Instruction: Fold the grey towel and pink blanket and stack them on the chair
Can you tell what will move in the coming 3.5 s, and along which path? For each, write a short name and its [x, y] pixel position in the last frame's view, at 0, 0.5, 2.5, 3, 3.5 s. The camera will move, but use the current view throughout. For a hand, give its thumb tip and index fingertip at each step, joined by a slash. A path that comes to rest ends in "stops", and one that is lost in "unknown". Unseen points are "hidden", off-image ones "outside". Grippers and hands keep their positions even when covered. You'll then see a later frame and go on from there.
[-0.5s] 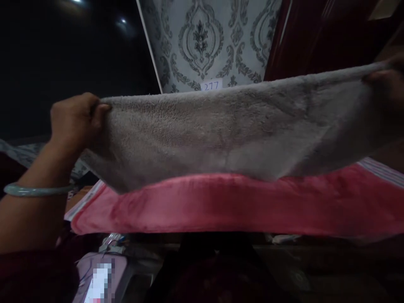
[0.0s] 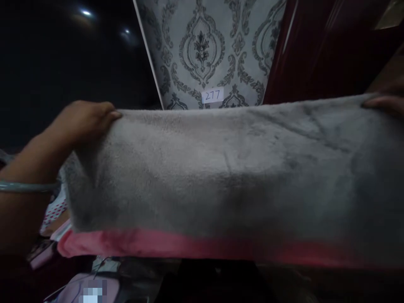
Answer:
grey towel: [224, 173] [228, 196] [226, 192] [217, 196] [221, 193]
left hand: [118, 112]/[109, 118] [147, 165]/[148, 170] [152, 172]/[152, 172] [144, 191]/[141, 193] [139, 197]/[136, 203]

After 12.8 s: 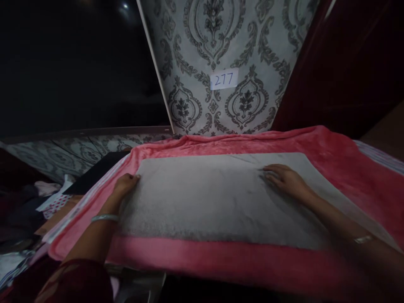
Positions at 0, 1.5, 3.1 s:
grey towel: [227, 198] [227, 194] [215, 193]
left hand: [139, 175]/[136, 180] [158, 162]/[155, 156] [197, 163]/[196, 157]
right hand: [268, 175]/[263, 171] [237, 159]/[235, 154] [278, 157]/[272, 150]

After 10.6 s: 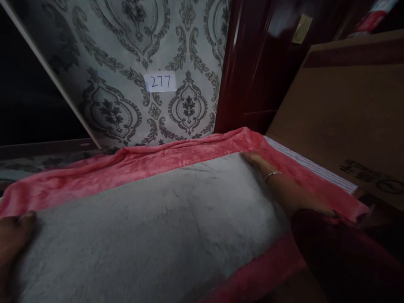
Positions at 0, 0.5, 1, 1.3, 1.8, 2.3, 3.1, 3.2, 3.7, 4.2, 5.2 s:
grey towel: [170, 223] [170, 229] [172, 234] [174, 234] [174, 234] [174, 234] [202, 225] [202, 225] [213, 229] [226, 206] [223, 207]
right hand: [240, 152]/[242, 156] [237, 155]/[239, 158] [217, 163]/[217, 153] [200, 180]/[199, 170] [222, 168]/[220, 161] [230, 163]/[231, 158] [159, 276]/[146, 250] [161, 273]/[148, 249] [158, 226]/[153, 209] [187, 211]/[179, 207] [183, 188]/[186, 173]

